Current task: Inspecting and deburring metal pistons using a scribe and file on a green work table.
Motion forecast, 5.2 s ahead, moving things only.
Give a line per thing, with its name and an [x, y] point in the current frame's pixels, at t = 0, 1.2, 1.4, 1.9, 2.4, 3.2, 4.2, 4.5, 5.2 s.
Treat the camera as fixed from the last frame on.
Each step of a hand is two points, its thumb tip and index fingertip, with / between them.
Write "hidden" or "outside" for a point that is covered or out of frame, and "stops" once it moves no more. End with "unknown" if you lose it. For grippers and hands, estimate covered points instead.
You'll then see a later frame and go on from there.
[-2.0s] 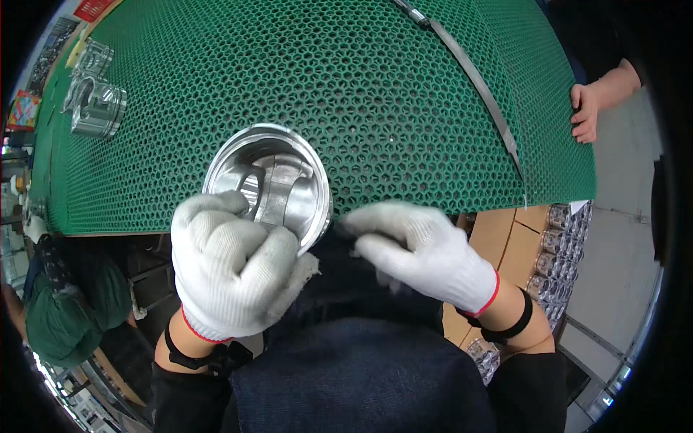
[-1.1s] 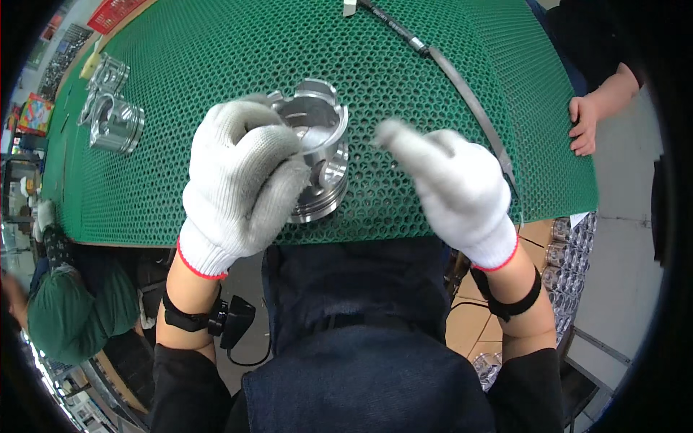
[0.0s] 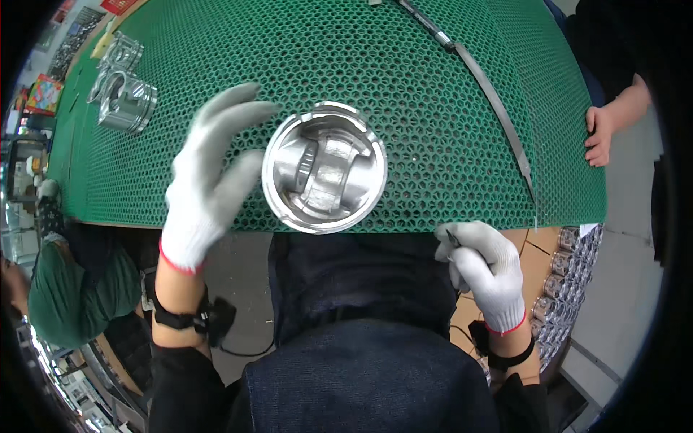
silver metal piston: [324, 168] [343, 159] [251, 151] [224, 143] [120, 105] [326, 61] stops
thin metal scribe: [453, 240] [434, 113] [430, 101] [440, 113] [450, 130] stops
silver metal piston: hidden hidden hidden hidden hidden hidden hidden [497, 316] [465, 227]
silver metal piston: hidden hidden hidden hidden hidden hidden hidden [505, 279] [332, 186]
left hand: [269, 166]/[279, 117] [333, 133]/[330, 69] [245, 162]/[208, 99] [275, 211]/[268, 172] [130, 123]/[124, 86] [536, 241]/[568, 224] [561, 236]/[578, 226] [548, 257]/[563, 246] [168, 154]/[148, 120]
right hand: [451, 250]/[439, 226] [447, 183]/[439, 156] [446, 134]/[434, 79] [477, 181]/[470, 140] [505, 266]/[515, 249] [563, 217]/[566, 210] [536, 235]/[539, 218] [516, 306]/[521, 289] [481, 189]/[440, 168]

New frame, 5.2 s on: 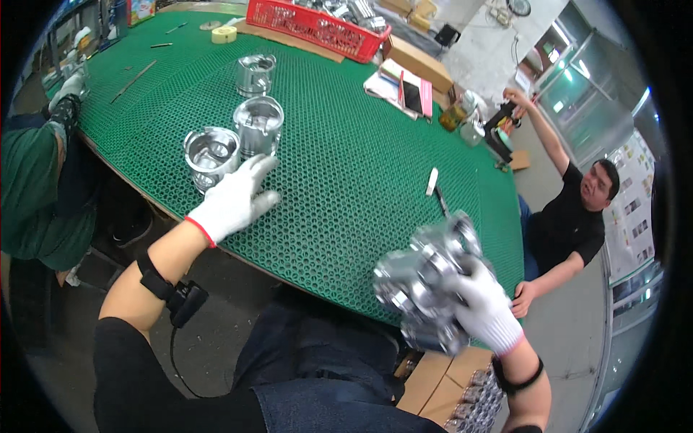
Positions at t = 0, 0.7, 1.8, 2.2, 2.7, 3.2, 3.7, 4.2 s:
thin metal scribe: [441, 276] [441, 276] [444, 302] [449, 303] [449, 302] [430, 319] [420, 336] [408, 354]
silver metal piston: [433, 328] [384, 256] [385, 245] [328, 290] [329, 299] [386, 273] [393, 273] [368, 288]
silver metal piston: [402, 281] [354, 170] stops
silver metal piston: [466, 276] [417, 217] stops
silver metal piston: [444, 244] [397, 179] stops
left hand: [272, 197]/[272, 158] [247, 142]/[251, 122] [375, 284]/[405, 252] [322, 333]/[329, 302] [325, 340]/[334, 309] [371, 316]/[378, 270] [389, 276]/[398, 265] [364, 335]/[382, 317]
right hand: [457, 302]/[445, 288] [446, 287]/[448, 270] [447, 300]/[434, 289] [456, 297]/[440, 286] [458, 298]/[443, 285] [430, 327]/[421, 305] [425, 301]/[423, 285] [402, 331]/[381, 333]

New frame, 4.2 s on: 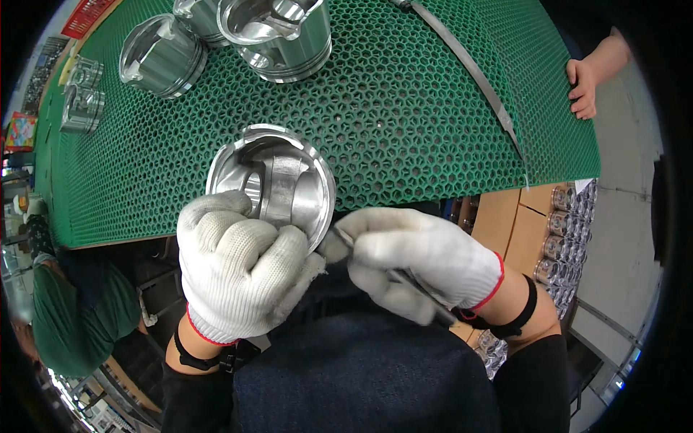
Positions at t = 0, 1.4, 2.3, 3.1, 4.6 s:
thin metal scribe: [398, 276] [410, 235] hidden hidden hidden
silver metal piston: [272, 189] [280, 164] [325, 186] [269, 191] [79, 176]
silver metal piston: [162, 56] [162, 56] [162, 56] [162, 56] [234, 175]
left hand: [306, 268]/[300, 241] [308, 245]/[303, 210] [304, 156]/[315, 93] [247, 175]/[237, 110] [247, 230]/[221, 196]
right hand: [361, 244]/[335, 251] [387, 201]/[352, 206] [437, 222]/[417, 230] [428, 175]/[432, 168] [434, 155]/[430, 145]

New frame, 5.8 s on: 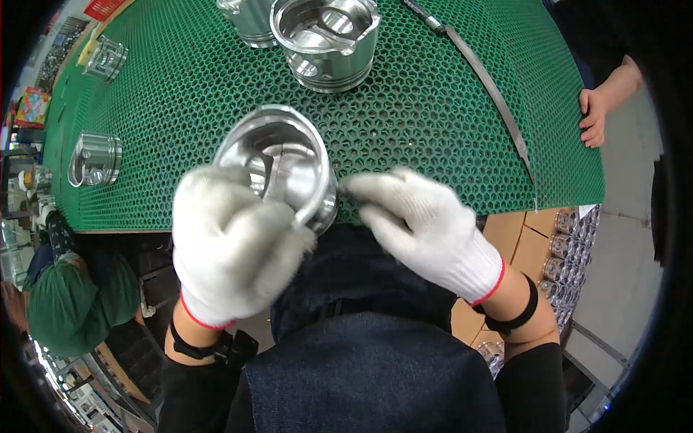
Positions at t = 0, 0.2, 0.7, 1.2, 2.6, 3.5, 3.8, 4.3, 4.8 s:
thin metal scribe: hidden [399, 261] [481, 252] hidden hidden [398, 225] [399, 228] [418, 200] hidden
silver metal piston: [277, 171] [285, 187] [279, 154] [289, 141] [342, 190] [390, 181] [378, 181] [382, 180] [289, 150]
left hand: [294, 232]/[283, 215] [310, 258]/[307, 231] [285, 228]/[253, 189] [286, 190]/[281, 174] [320, 159]/[343, 107] [352, 145]/[386, 109] [364, 124]/[388, 103] [367, 128]/[392, 105] [300, 121]/[298, 67]
right hand: [367, 210]/[351, 187] [371, 232]/[340, 252] [487, 223]/[437, 186] [377, 163]/[362, 139] [440, 224]/[418, 235] [397, 233]/[422, 229] [403, 236]/[429, 235] [414, 209]/[433, 211] [449, 214]/[450, 208]

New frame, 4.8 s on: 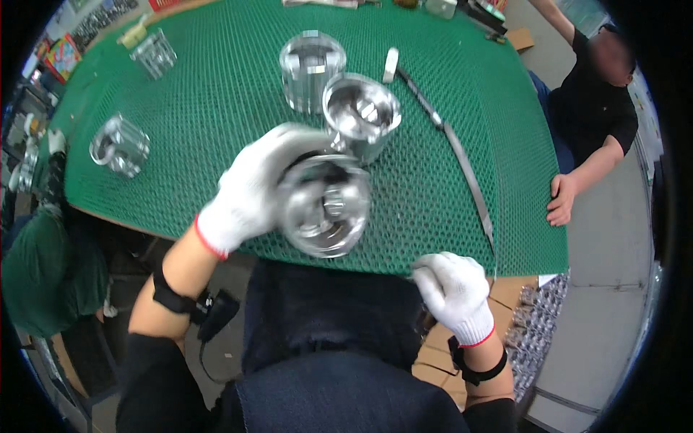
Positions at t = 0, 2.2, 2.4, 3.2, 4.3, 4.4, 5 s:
thin metal scribe: hidden hidden [369, 300] hidden [350, 302] [360, 294] [410, 251]
silver metal piston: [324, 204] [139, 97] stops
silver metal piston: [361, 114] [336, 214] [332, 233] [353, 197] [337, 214] [327, 216] [417, 241]
left hand: [321, 182]/[331, 141] [314, 242]/[312, 227] [317, 294]/[326, 277] [323, 241]/[326, 214] [301, 263]/[296, 213] [273, 242]/[272, 189] [367, 242]/[397, 207]
right hand: [420, 272]/[421, 268] [374, 240]/[361, 218] [370, 282]/[348, 280] [417, 224]/[404, 190] [372, 297]/[359, 276] [427, 274]/[409, 256] [408, 263]/[411, 265]

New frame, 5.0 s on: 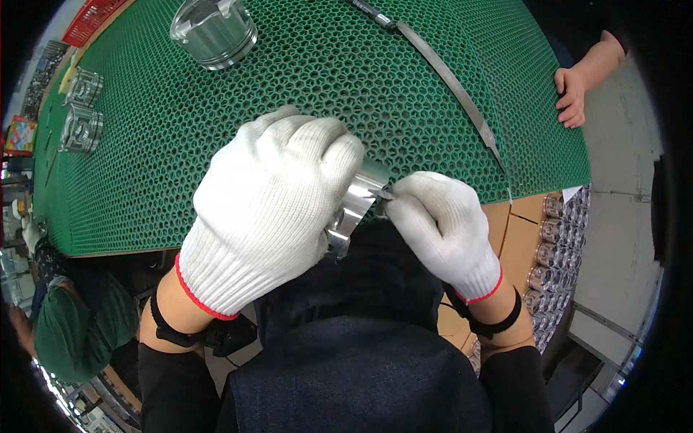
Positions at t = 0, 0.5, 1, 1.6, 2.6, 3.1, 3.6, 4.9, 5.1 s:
thin metal scribe: [387, 195] [551, 328] [497, 308] hidden hidden hidden [409, 148] [288, 177] [354, 272]
silver metal piston: [352, 200] [217, 188] [112, 233] [50, 223] [30, 221] hidden hidden hidden hidden
silver metal piston: [214, 32] [214, 32] [214, 32] [214, 32] [214, 32] [214, 32] [214, 32] [225, 178] [236, 202]
left hand: [326, 196]/[349, 143] [245, 157]/[208, 82] [238, 241]/[222, 210] [117, 245]/[104, 226] [103, 243]/[102, 226] [278, 381]/[285, 371] [185, 226]/[187, 188] [245, 221]/[225, 211] [271, 269]/[259, 249]
right hand: [384, 212]/[392, 212] [499, 350]/[498, 314] [548, 417]/[571, 411] [412, 147]/[412, 132] [410, 145]/[407, 129] [400, 142]/[397, 125] [409, 153]/[410, 137] [324, 189]/[303, 163] [321, 236]/[297, 248]

